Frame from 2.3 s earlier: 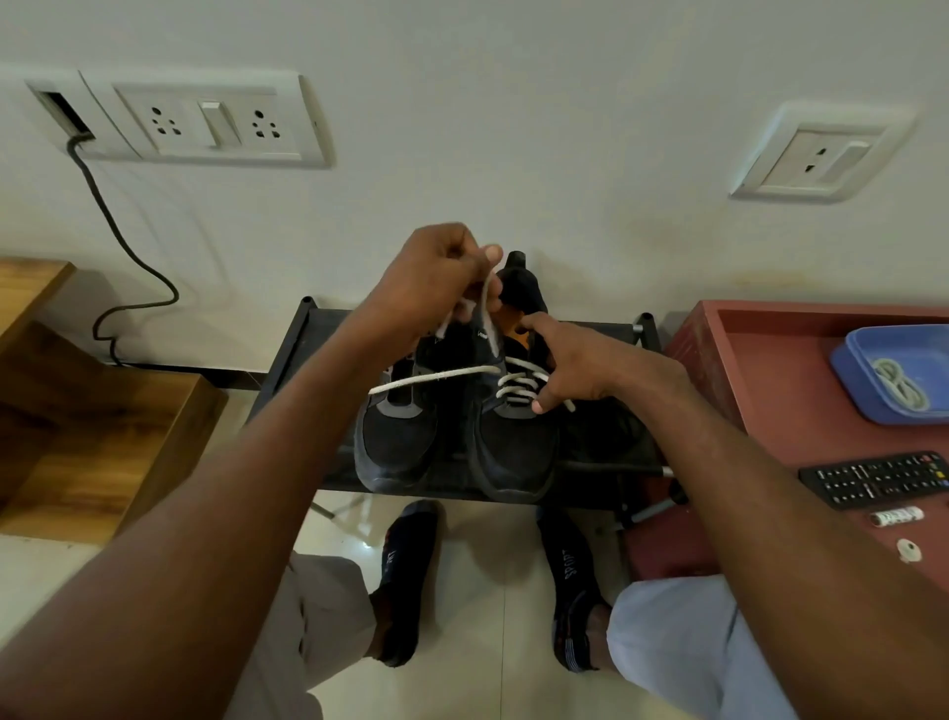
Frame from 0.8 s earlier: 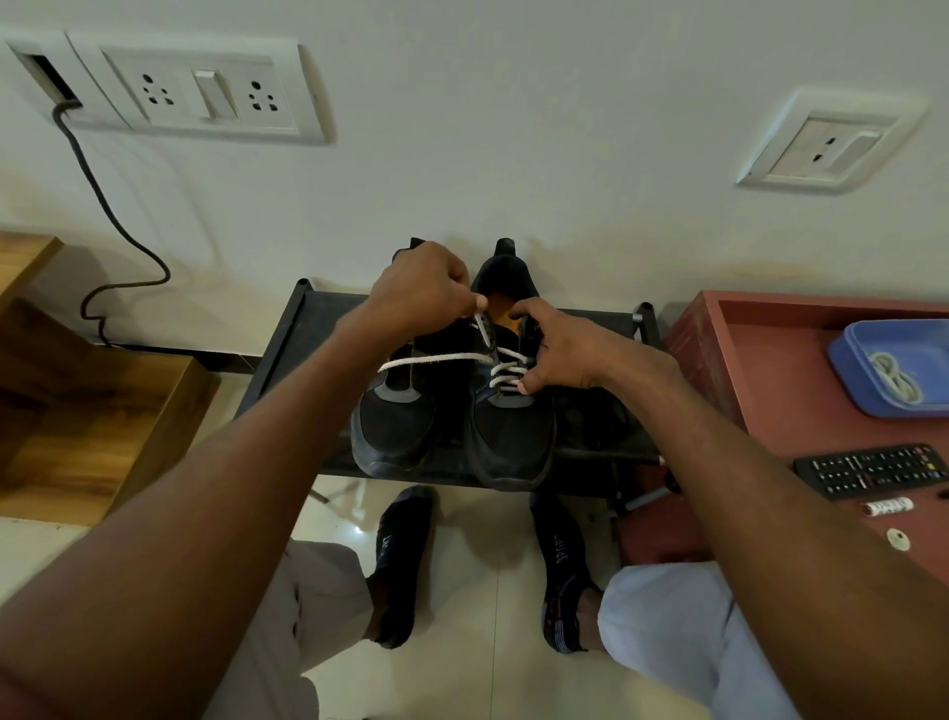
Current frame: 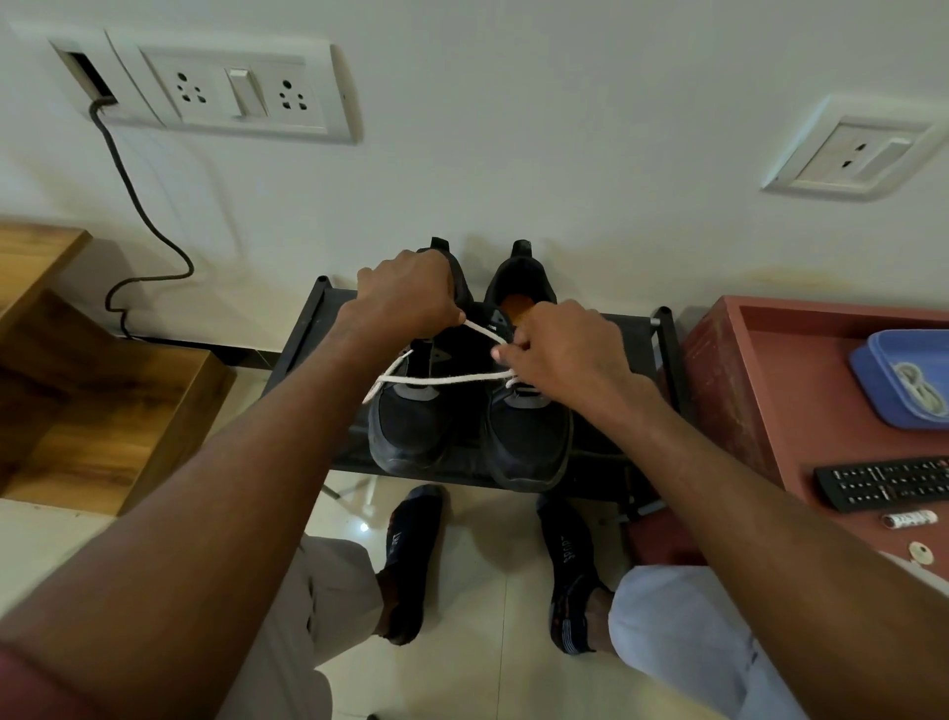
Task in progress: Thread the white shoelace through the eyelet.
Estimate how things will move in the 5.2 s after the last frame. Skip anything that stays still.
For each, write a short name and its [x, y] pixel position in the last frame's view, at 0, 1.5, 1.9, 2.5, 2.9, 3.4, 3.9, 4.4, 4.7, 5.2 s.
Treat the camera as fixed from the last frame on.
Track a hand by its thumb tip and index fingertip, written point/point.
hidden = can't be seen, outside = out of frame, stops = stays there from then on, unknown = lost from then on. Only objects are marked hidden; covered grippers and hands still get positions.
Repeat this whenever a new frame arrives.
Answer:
white shoelace: [477, 371] [492, 367] [491, 374] [500, 388] [500, 382] [500, 385] [501, 382] [506, 381] [507, 383] [507, 375]
left hand: [459, 318]/[441, 305] [525, 324]/[524, 325] [537, 313]/[530, 324] [516, 330]/[521, 337] [531, 338]/[530, 345] [531, 339]/[542, 343] [535, 341]/[538, 346] [529, 342]/[537, 350] [531, 342]/[533, 343] [534, 310]/[532, 318]
right hand: [495, 346]/[522, 363] [575, 284]/[567, 277] [545, 308]/[543, 297] [573, 343]/[537, 316] [568, 343]/[537, 318] [565, 344]/[537, 317] [566, 345]/[537, 315] [562, 350]/[565, 351] [552, 350]/[557, 349] [555, 336]/[559, 343]

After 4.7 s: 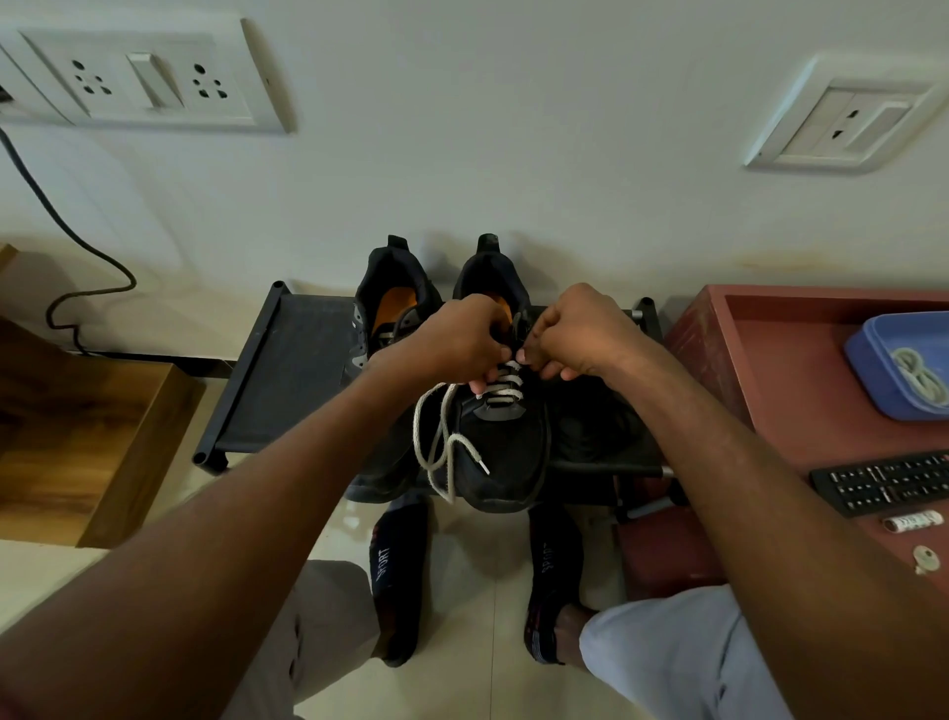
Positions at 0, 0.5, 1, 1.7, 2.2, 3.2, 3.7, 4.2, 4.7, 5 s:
white shoelace: [474, 393] [473, 386] [484, 381] [476, 380] [485, 372] [490, 371] stops
black sneaker with white lace: [501, 395] [501, 395] [523, 390] [504, 394] stops
left hand: [499, 347]/[502, 348] [500, 313]/[498, 322] [496, 325]/[484, 340] [499, 325]/[480, 344] [491, 326]/[476, 345] [496, 327]/[481, 343] [477, 360]/[486, 341] [464, 190]/[490, 213] [471, 240]/[468, 257] [494, 239]/[495, 271]
right hand: [522, 355]/[528, 354] [524, 341]/[529, 348] [577, 244]/[568, 255] [513, 347]/[517, 346] [541, 279]/[541, 260] [506, 364]/[529, 350] [540, 335]/[539, 341] [494, 248]/[493, 293] [534, 297]/[528, 276] [492, 305]/[498, 302]

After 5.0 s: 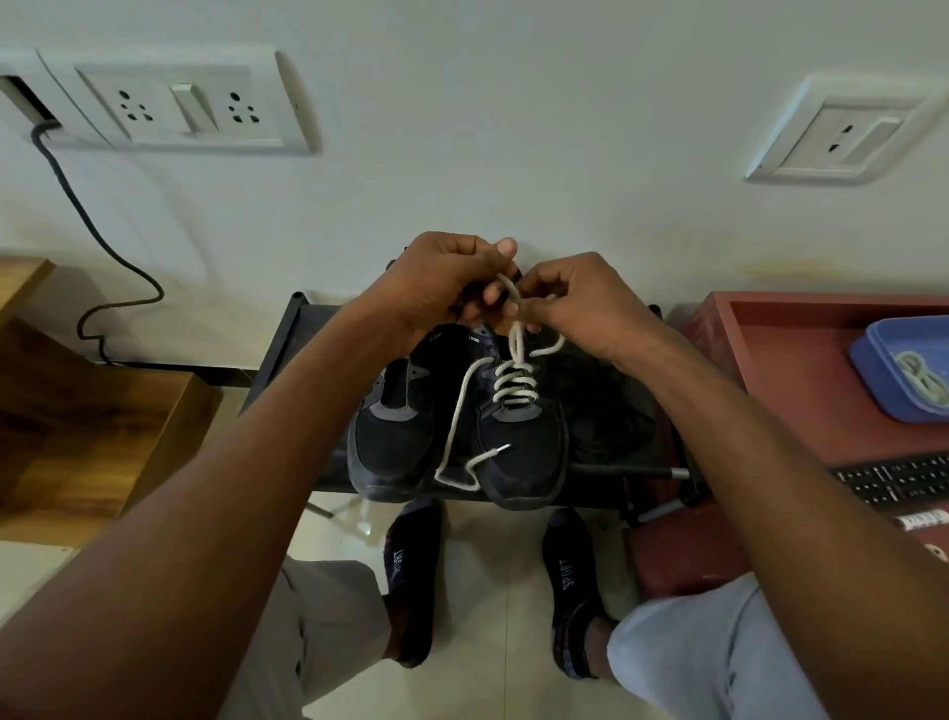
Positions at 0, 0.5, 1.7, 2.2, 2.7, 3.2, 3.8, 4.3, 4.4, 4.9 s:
white shoelace: [512, 371] [509, 375] [502, 376] [501, 379] [499, 379] [498, 367] [497, 372] [496, 369] [495, 368] [487, 365]
left hand: [510, 249]/[510, 279] [476, 294]/[467, 302] [460, 345]/[487, 328] [461, 349]/[485, 329] [494, 336]/[474, 353] [468, 310]/[452, 328] [491, 348]/[464, 351] [491, 343]/[458, 346] [488, 341]/[462, 346] [456, 279]/[446, 299]
right hand: [507, 311]/[513, 308] [525, 327]/[507, 312] [508, 333]/[499, 322] [501, 346]/[490, 339] [503, 377]/[497, 332] [495, 389]/[502, 325] [488, 390]/[500, 330] [489, 392]/[500, 332] [491, 392]/[502, 332] [491, 376]/[496, 320]

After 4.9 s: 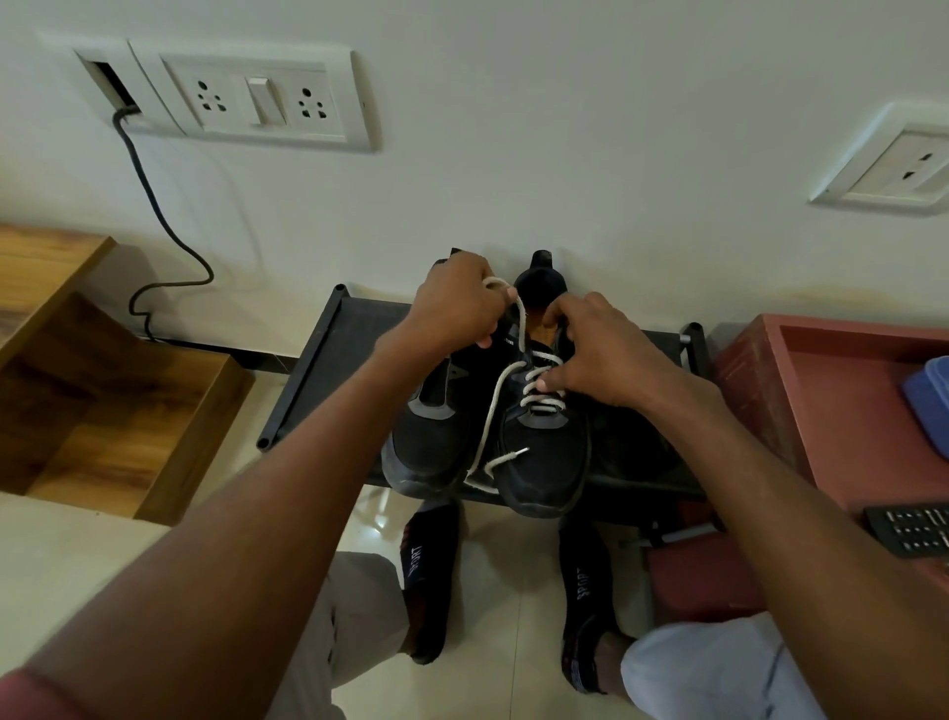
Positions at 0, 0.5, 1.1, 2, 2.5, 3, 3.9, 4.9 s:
white shoelace: [528, 371] [529, 381] [514, 411] [536, 370] [527, 379] [527, 381] [536, 390] [535, 388]
left hand: [504, 284]/[492, 303] [469, 308]/[445, 304] [473, 319]/[482, 302] [527, 321]/[501, 328] [550, 313]/[546, 326] [546, 306]/[535, 322] [556, 348]/[556, 345] [556, 336]/[549, 344]
right hand: [531, 383]/[540, 327] [529, 365]/[527, 361] [501, 381]/[523, 393] [589, 278]/[571, 276] [589, 297]/[581, 294] [586, 322]/[556, 311] [596, 348]/[556, 331] [583, 350]/[553, 326]

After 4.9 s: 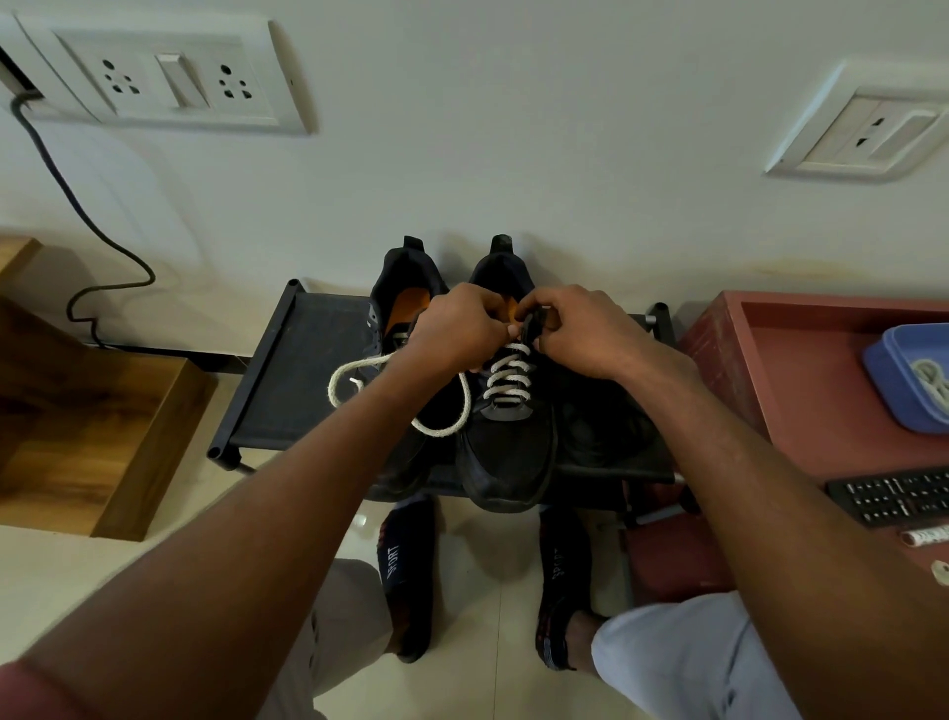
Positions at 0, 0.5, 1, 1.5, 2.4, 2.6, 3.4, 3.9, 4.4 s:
left hand: [515, 324]/[509, 333] [511, 333]/[513, 337] [512, 328]/[523, 328] [501, 318]/[514, 316] [501, 333]/[523, 326] [493, 333]/[514, 327] [495, 336]/[518, 334] [501, 325]/[509, 329] [493, 328]/[518, 326]

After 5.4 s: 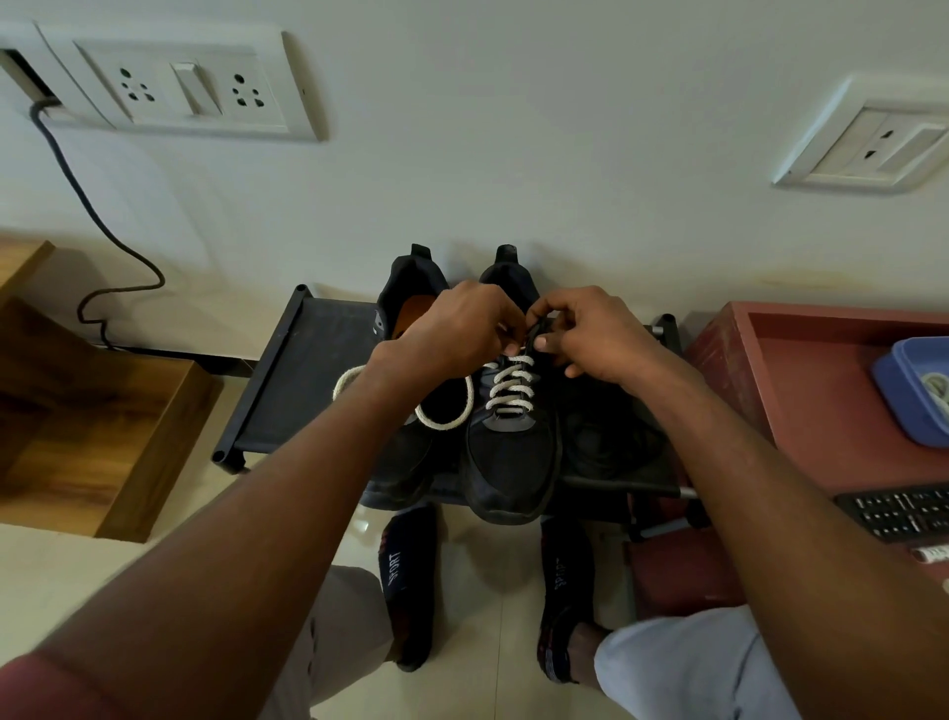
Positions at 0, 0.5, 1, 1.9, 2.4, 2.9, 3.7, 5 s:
white shoelace: [500, 384] [501, 386] [501, 387] [504, 388] [498, 387] [502, 370] [520, 375] [517, 374]
black sneaker with white lace: [510, 404] [512, 404] [512, 405] [512, 405] [512, 404] [513, 403] [531, 403] [520, 402]
left hand: [499, 343]/[519, 343] [501, 342]/[515, 344] [516, 347]/[517, 347] [509, 337]/[513, 341] [513, 319]/[509, 336] [498, 316]/[486, 340] [508, 331]/[497, 351] [499, 336]/[498, 330]
right hand: [538, 341]/[527, 327] [538, 341]/[527, 327] [537, 348]/[525, 332] [557, 354]/[550, 331] [531, 355]/[540, 353] [608, 267]/[598, 278] [567, 272]/[569, 256] [554, 335]/[533, 334]

